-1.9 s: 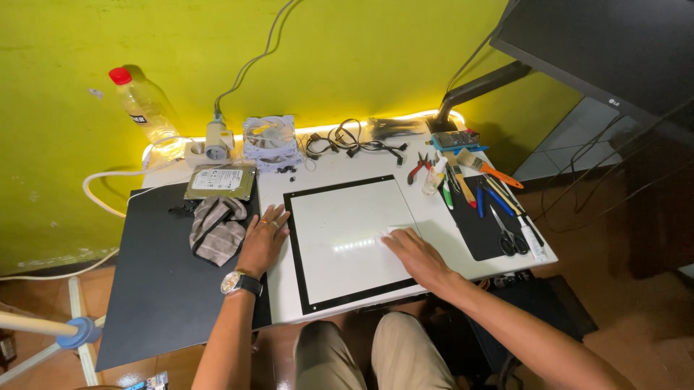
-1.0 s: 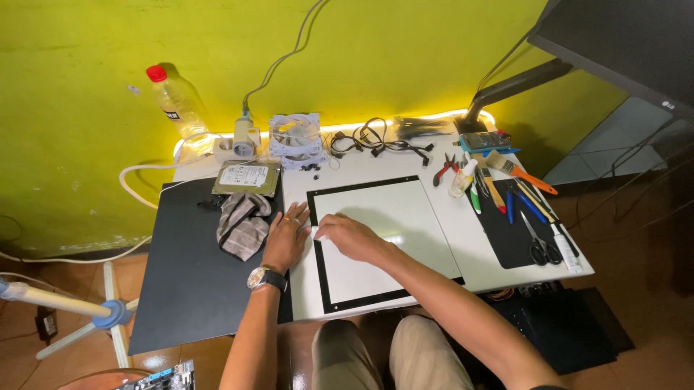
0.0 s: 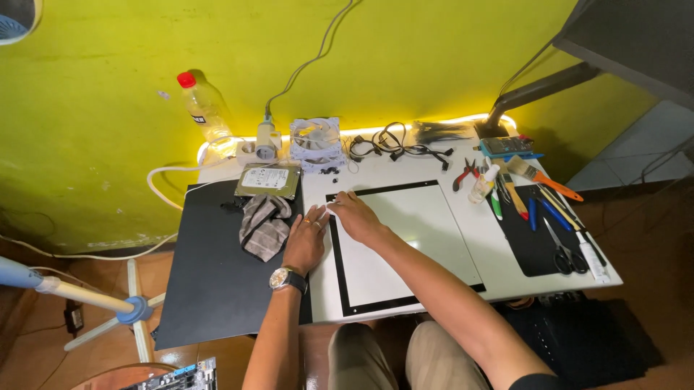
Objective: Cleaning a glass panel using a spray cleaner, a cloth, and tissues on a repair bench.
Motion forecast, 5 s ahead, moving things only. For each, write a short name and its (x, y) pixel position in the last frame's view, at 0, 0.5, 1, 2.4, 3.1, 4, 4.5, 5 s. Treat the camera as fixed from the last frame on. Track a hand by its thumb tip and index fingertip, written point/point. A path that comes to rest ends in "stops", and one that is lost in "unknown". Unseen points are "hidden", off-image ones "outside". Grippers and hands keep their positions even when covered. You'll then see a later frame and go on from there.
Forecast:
white tissue: (331, 206) (338, 270) (375, 279) (300, 225) hidden (282, 228) stops
grey striped cloth: (264, 225) (264, 225) (264, 225) (260, 218) (237, 243) (407, 205) (491, 193) (427, 205)
left hand: (324, 230)/(329, 215) (328, 227)/(329, 213) (330, 226)/(329, 213) (247, 231)/(239, 217) (237, 251)/(225, 223) (380, 216)/(368, 179) (465, 207)/(428, 178) (397, 206)/(387, 159)
right hand: (342, 214)/(329, 208) (347, 280)/(335, 274) (391, 282)/(370, 281) (310, 216)/(313, 212) (227, 228)/(249, 208) (444, 160)/(446, 135) (502, 157)/(495, 134) (481, 187)/(484, 152)

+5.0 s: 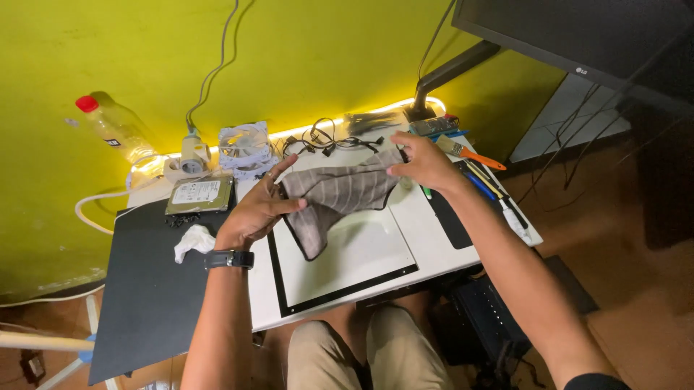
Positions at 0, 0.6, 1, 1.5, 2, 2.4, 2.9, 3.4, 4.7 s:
grey striped cloth: (336, 197) (311, 157) (321, 180) (321, 185) (319, 181) (335, 241) (342, 262) (312, 245) (352, 201)
left hand: (304, 203)/(293, 158) (241, 150)/(205, 93) (246, 165)/(255, 161) (270, 177)/(259, 142) (268, 187)/(271, 160) (283, 238)/(288, 221) (274, 242)/(278, 231) (266, 246)/(279, 232) (289, 262)/(273, 231)
right hand: (389, 172)/(391, 138) (389, 130)/(382, 99) (389, 127)/(375, 115) (377, 160)/(377, 121) (377, 158)/(365, 143) (390, 204)/(381, 194) (330, 274)/(343, 240) (279, 264)/(280, 241) (329, 203)/(338, 183)

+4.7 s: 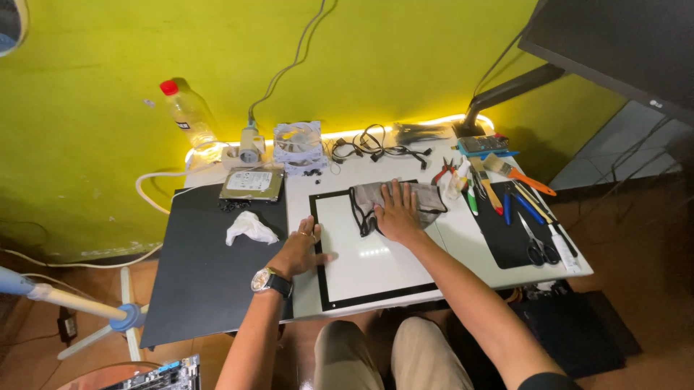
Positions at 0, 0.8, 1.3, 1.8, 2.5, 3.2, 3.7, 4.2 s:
grey striped cloth: (397, 206) (393, 264) (346, 211) (362, 275) (397, 193) (341, 216) (325, 201) (343, 231)
left hand: (331, 257)/(317, 226) (326, 280)/(318, 223) (332, 280)/(316, 227) (323, 278)/(317, 225) (333, 284)/(317, 228) (334, 281)/(304, 230) (335, 281)/(304, 229) (293, 241)/(297, 217)
right hand: (375, 205)/(384, 187) (387, 280)/(376, 250) (324, 222)/(324, 204) (347, 303)/(345, 283) (378, 194)/(385, 178) (318, 236)/(315, 216) (303, 215)/(303, 196) (321, 255)/(317, 235)

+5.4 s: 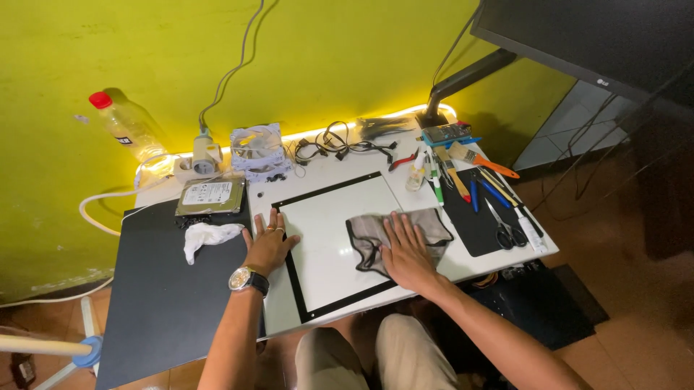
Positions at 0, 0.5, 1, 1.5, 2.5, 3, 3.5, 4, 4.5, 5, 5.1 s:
white tissue: (208, 237) (208, 237) (208, 237) (208, 237) (208, 237) (219, 233) (305, 223) (366, 187) (301, 192) (279, 229) (282, 229)
grey striped cloth: (397, 237) (353, 194) (315, 210) (323, 286) (382, 231) (441, 181) (444, 197) stops
left hand: (297, 236)/(278, 217) (296, 236)/(278, 217) (279, 241)/(277, 226) (292, 234)/(278, 215) (289, 233)/(275, 217) (200, 250)/(203, 242) (299, 233)/(298, 219) (276, 242)/(280, 220) (280, 247)/(274, 228) stops
right hand: (384, 245)/(385, 222) (329, 195)/(341, 178) (285, 229)/(286, 209) (309, 323)/(294, 295) (359, 234)/(369, 246) (419, 175)/(438, 160) (304, 224)/(305, 203) (369, 203)/(363, 191) (301, 212)/(291, 198) (292, 243)/(275, 234) (296, 243)/(277, 234)

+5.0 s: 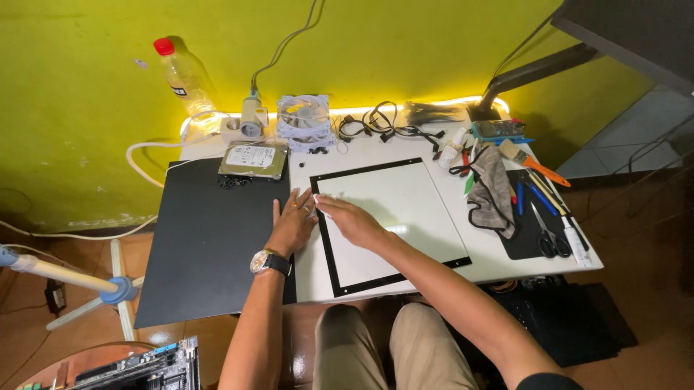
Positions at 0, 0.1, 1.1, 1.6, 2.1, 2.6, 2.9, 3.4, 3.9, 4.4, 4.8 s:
white tissue: (319, 200) (322, 201) (324, 211) (315, 192) (329, 224) (332, 230) (338, 268) (340, 278) (356, 294) (397, 292) (461, 278)
left hand: (318, 219)/(313, 199) (318, 219)/(313, 200) (317, 220)/(313, 200) (317, 221)/(313, 200) (314, 213)/(314, 196) (317, 210)/(314, 197) (318, 208)/(314, 195) (322, 213)/(318, 200) (323, 218)/(320, 202) (332, 221)/(319, 204) (331, 221)/(318, 203)
right hand: (331, 216)/(315, 205) (334, 217)/(317, 205) (333, 227)/(314, 214) (325, 203)/(310, 191) (337, 236)/(318, 225) (336, 245)/(320, 235) (346, 286)/(329, 278) (347, 289)/(327, 282) (354, 320)/(335, 314) (409, 302)/(392, 291) (475, 291)/(461, 275)

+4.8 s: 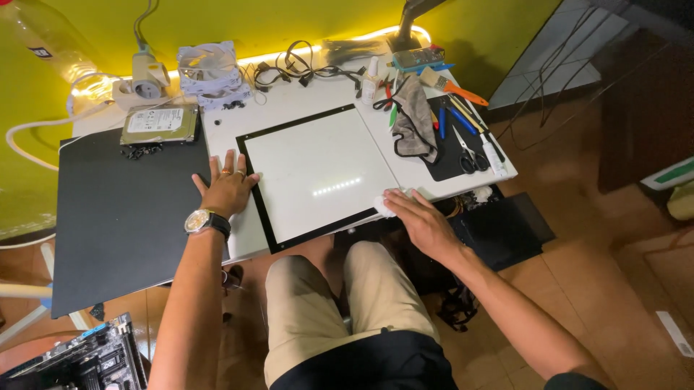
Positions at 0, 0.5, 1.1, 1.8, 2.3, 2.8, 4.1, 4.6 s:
white tissue: (385, 204) (371, 196) (368, 199) (311, 218) (262, 164) (266, 141) (334, 139) (274, 222)
left hand: (255, 172)/(241, 157) (254, 172)/(240, 158) (253, 172)/(240, 157) (272, 243)/(247, 182) stops
right hand: (399, 213)/(384, 201) (369, 220)/(357, 203) (380, 211)/(366, 201) (311, 235)/(300, 235) (266, 173)/(259, 173) (279, 147)/(265, 148) (344, 148)/(329, 144) (281, 221)/(265, 224)

